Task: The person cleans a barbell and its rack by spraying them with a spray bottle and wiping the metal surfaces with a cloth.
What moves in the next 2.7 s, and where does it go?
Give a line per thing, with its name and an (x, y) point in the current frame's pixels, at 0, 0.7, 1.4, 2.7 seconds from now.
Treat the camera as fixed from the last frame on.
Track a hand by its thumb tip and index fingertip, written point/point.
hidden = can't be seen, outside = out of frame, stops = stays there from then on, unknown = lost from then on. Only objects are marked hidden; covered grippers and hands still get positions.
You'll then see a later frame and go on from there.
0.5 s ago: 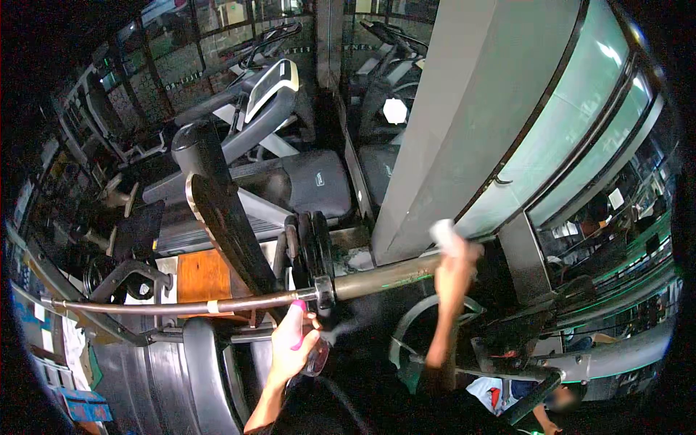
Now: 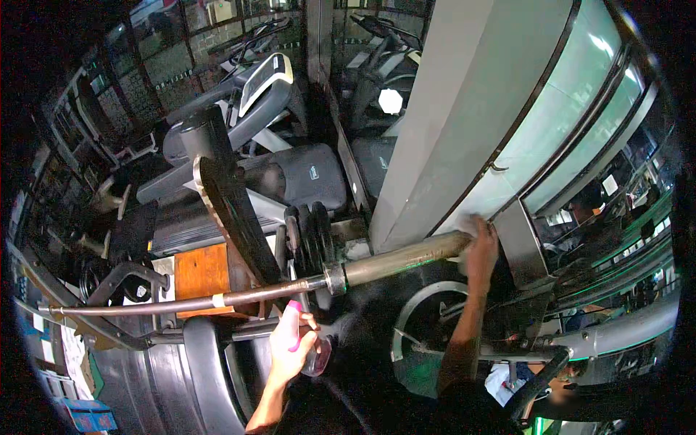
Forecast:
spray bottle with pink nozzle: (307, 341) (301, 347) (289, 346) (285, 345)
white cloth: (469, 231) (470, 228) (345, 291) (313, 259)
left hand: (314, 330)/(309, 311) (309, 336)/(303, 318) (294, 334)/(286, 316) (287, 328)/(278, 314)
right hand: (470, 236)/(467, 218) (472, 231)/(473, 219) (341, 296)/(349, 288) (327, 270)/(319, 257)

